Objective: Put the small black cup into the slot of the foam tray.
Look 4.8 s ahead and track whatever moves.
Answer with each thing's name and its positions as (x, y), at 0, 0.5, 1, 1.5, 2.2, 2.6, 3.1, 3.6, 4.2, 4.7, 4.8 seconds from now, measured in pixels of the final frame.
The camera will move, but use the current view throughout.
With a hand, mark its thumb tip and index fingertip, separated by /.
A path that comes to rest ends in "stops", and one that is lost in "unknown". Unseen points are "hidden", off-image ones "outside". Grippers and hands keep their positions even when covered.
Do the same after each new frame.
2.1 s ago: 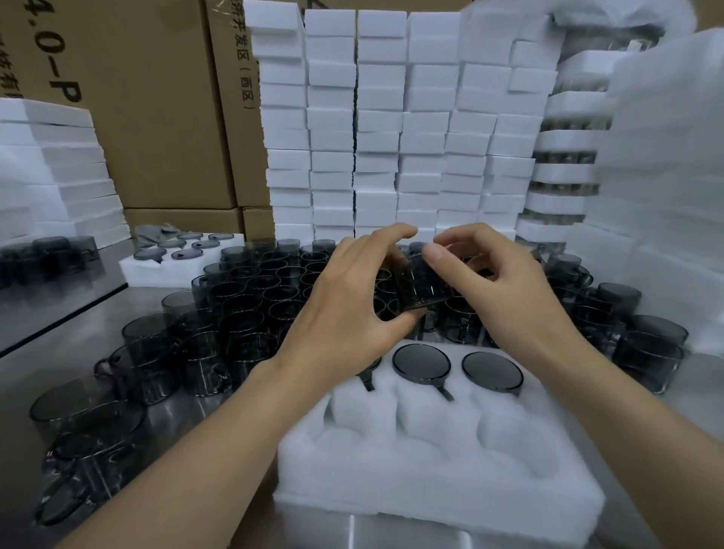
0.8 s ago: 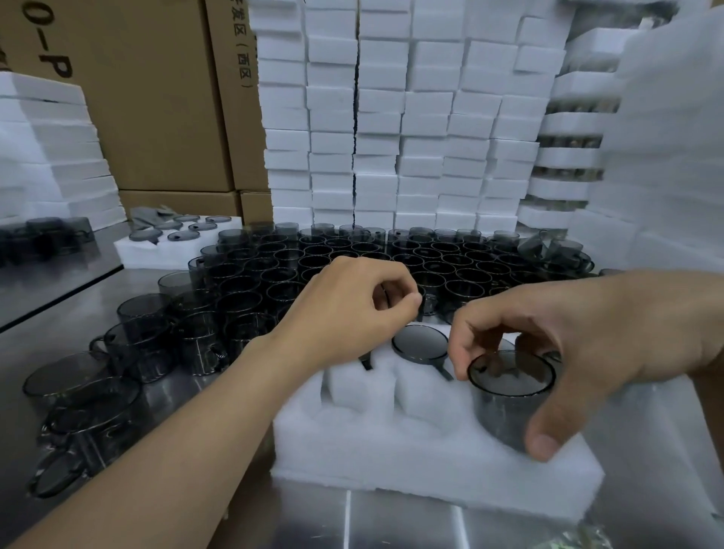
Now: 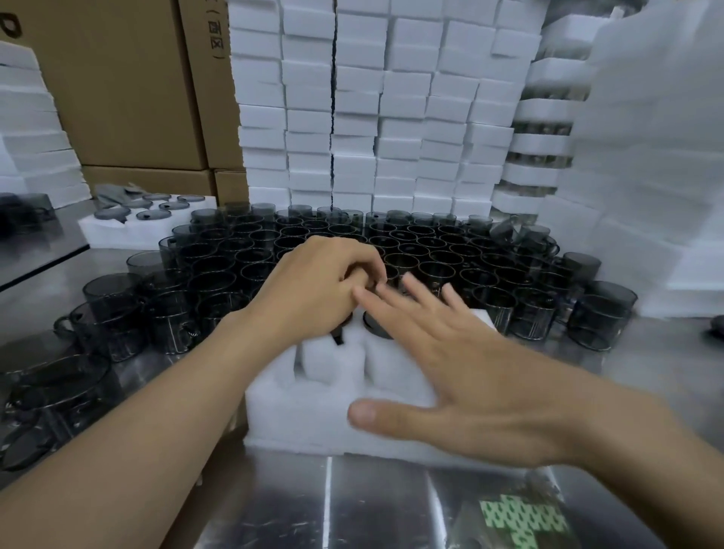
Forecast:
small black glass cup: hidden hidden hidden hidden (384, 216) (390, 205) (403, 196) (387, 213) (382, 201) (400, 226) (401, 229)
left hand: (356, 271)/(384, 281) (315, 234)/(328, 251) (323, 265)/(306, 276) (311, 265)/(310, 279) (376, 229)/(371, 227) (386, 234)/(362, 175) (397, 241)/(370, 149) (389, 243)/(372, 163) (400, 240)/(364, 162) (407, 251)/(387, 181) (402, 258)/(395, 192)
right hand: (362, 409)/(353, 278) (450, 225)/(467, 268) (449, 249)/(481, 284) (451, 244)/(480, 280) (399, 248)/(405, 255) (409, 240)/(410, 240) (437, 213)/(415, 231) (414, 231)/(401, 256) (395, 252)/(403, 184) (408, 256)/(416, 197) (407, 257)/(416, 199)

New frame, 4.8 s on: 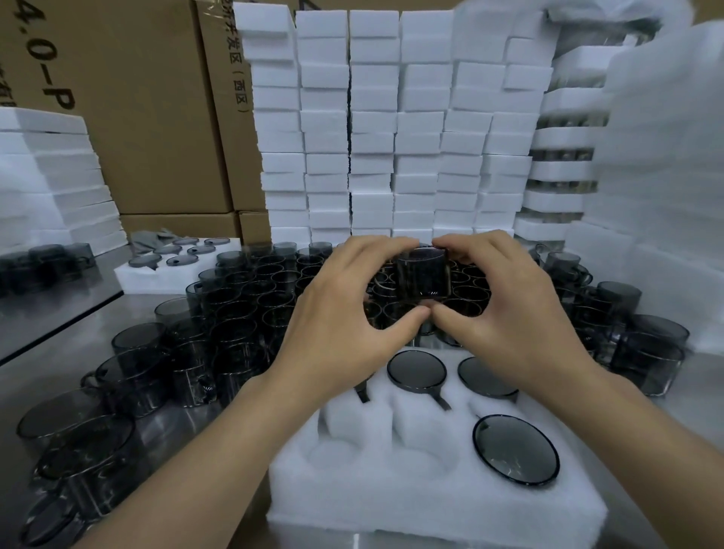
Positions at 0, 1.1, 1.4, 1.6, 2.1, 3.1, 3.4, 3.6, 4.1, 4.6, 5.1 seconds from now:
small black glass cup: (422, 274) (413, 269) (421, 274) (416, 273) (425, 280) (415, 396) (418, 412) (426, 414) (420, 421) (415, 433) (421, 438)
left hand: (425, 304)/(414, 238) (423, 299)/(399, 245) (414, 303)/(404, 243) (412, 301)/(398, 247) (432, 314)/(418, 257) (359, 249)/(379, 289) (358, 250)/(378, 291) (362, 253)/(381, 293) (365, 255)/(380, 296) (367, 255)/(383, 296) (363, 248)/(380, 293)
right hand: (430, 302)/(436, 241) (423, 301)/(433, 240) (431, 302)/(437, 242) (430, 289)/(433, 235) (448, 263)/(437, 276) (390, 403)/(386, 359) (387, 443)/(404, 366) (395, 438)/(406, 373) (385, 465)/(396, 388) (400, 468)/(405, 393) (375, 370)/(346, 338)

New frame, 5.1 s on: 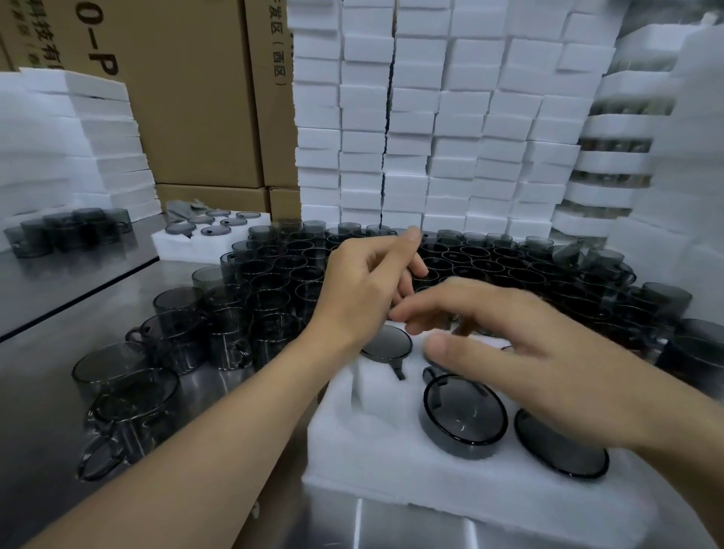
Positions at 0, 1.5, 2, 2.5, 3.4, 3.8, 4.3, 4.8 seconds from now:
small black glass cup: hidden (538, 319) (453, 262) (433, 205) (460, 245) (458, 234) (434, 260) (439, 262)
left hand: (409, 225)/(419, 274) (391, 281)/(399, 284) (454, 295)/(450, 231) (438, 212)/(437, 213) (443, 221)/(466, 259) (448, 222)/(458, 228) (479, 271)/(412, 236) (467, 293)/(430, 238)
right hand: (424, 345)/(390, 313) (534, 328)/(566, 341) (463, 284)/(459, 279) (461, 286)/(475, 223) (457, 282)/(487, 221) (495, 242)/(458, 242) (477, 247)/(479, 247) (450, 263)/(450, 242)

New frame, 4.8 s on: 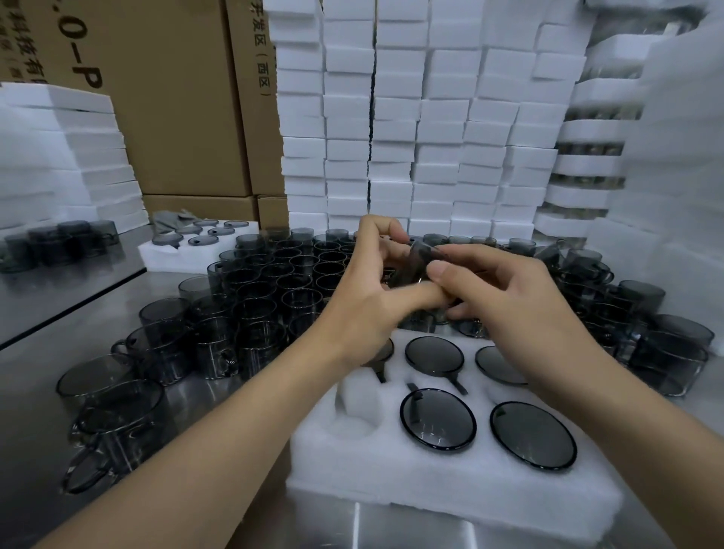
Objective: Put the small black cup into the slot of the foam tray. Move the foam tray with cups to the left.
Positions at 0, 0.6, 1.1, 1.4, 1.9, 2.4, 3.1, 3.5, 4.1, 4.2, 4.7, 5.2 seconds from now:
small black glass cup: (416, 267) (354, 380) (350, 396) (350, 401) (349, 404) (349, 404) hidden hidden hidden hidden hidden hidden
left hand: (442, 297)/(407, 244) (333, 231)/(346, 230) (344, 232)/(356, 227) (347, 234)/(358, 230) (388, 249)/(391, 249) (485, 505)/(462, 427) (468, 415)/(434, 370) (492, 450)/(472, 342) unknown
right hand: (425, 269)/(427, 248) (357, 403)/(340, 331) (348, 432)/(325, 357) (359, 429)/(333, 376) (452, 254)/(443, 279) (554, 225)/(535, 269) (512, 263)/(525, 307) (497, 283)/(509, 318) unknown

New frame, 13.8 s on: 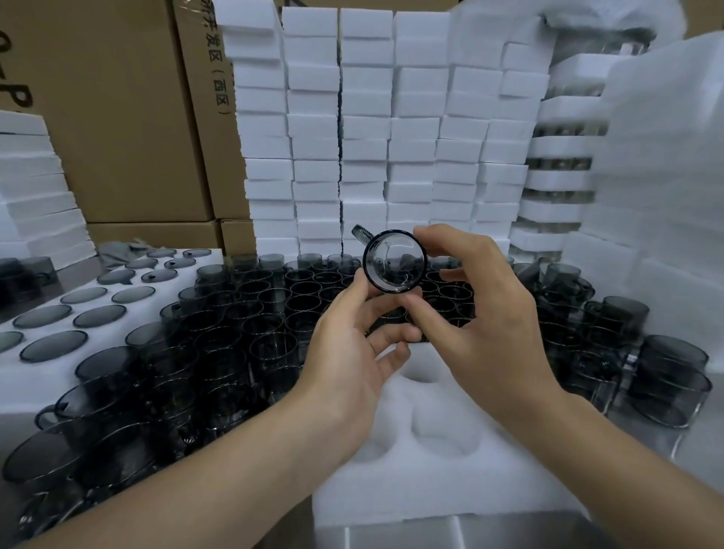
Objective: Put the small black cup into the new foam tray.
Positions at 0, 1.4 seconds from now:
small black glass cup: (395, 260) (405, 270)
left hand: (375, 262)/(409, 272) (414, 293)/(368, 242)
right hand: (408, 286)/(416, 230) (398, 303)/(418, 258)

